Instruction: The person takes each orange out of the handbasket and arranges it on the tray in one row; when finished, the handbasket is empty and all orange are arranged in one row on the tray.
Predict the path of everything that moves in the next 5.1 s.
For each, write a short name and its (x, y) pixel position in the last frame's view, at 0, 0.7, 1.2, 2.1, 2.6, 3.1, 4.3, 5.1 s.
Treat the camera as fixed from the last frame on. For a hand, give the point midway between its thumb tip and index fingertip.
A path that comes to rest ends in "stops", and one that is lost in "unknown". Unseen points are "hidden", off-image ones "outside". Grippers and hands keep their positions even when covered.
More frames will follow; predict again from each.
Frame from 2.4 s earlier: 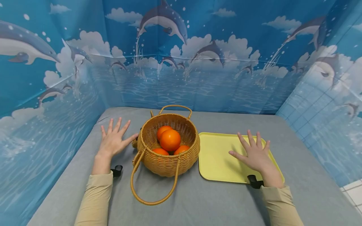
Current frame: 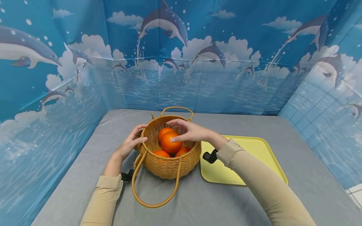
orange: (171, 143) (171, 143) (171, 143) (171, 143) (171, 138) (187, 124) (214, 145) (210, 149)
right hand: (175, 130) (174, 136) (174, 138) (175, 142) (175, 137) (194, 122) (220, 145) (216, 149)

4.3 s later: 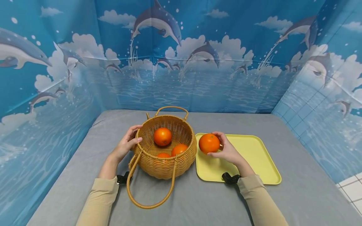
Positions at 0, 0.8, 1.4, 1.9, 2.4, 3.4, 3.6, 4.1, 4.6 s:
right hand: (216, 143) (212, 148) (211, 147) (212, 147) (213, 147) (209, 128) (199, 127) (185, 135) (180, 143)

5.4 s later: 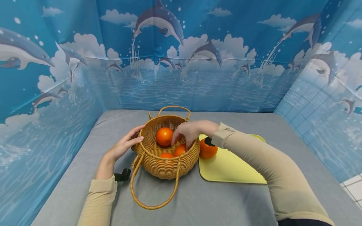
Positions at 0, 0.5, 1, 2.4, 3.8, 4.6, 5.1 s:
orange: (182, 152) (181, 152) (180, 151) (175, 148) (175, 148) (175, 148) (173, 145)
right hand: (185, 147) (184, 148) (183, 148) (181, 145) (180, 150) (180, 149) (177, 143)

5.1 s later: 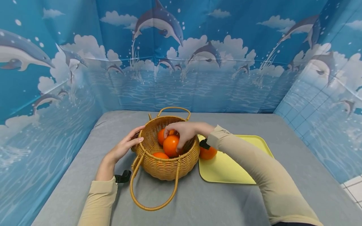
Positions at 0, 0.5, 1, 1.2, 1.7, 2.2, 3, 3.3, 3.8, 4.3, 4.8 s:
orange: (173, 146) (177, 137) (196, 129) (203, 130) (218, 130) (230, 137) (233, 142) (232, 143) (232, 146) (233, 148) (230, 149)
right hand: (177, 144) (180, 133) (201, 126) (208, 126) (223, 129) (234, 135) (237, 138) (236, 139) (235, 143) (236, 146) (234, 147)

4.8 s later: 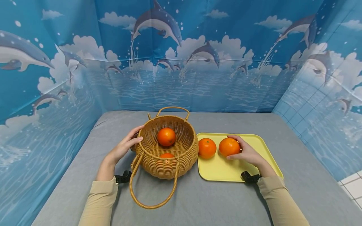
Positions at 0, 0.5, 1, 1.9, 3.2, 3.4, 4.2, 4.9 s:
right hand: (233, 146) (231, 147) (230, 148) (230, 147) (233, 146) (236, 140) (193, 124) (172, 146)

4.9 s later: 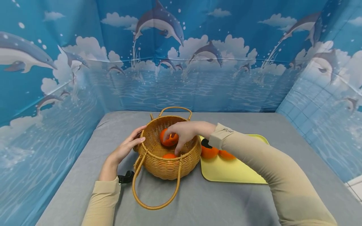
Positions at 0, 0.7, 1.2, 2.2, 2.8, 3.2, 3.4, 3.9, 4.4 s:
orange: (170, 159) (170, 159) (166, 156) (164, 155) (164, 155) (165, 154) stops
right hand: (175, 147) (173, 152) (173, 155) (169, 153) (169, 153) (172, 154) stops

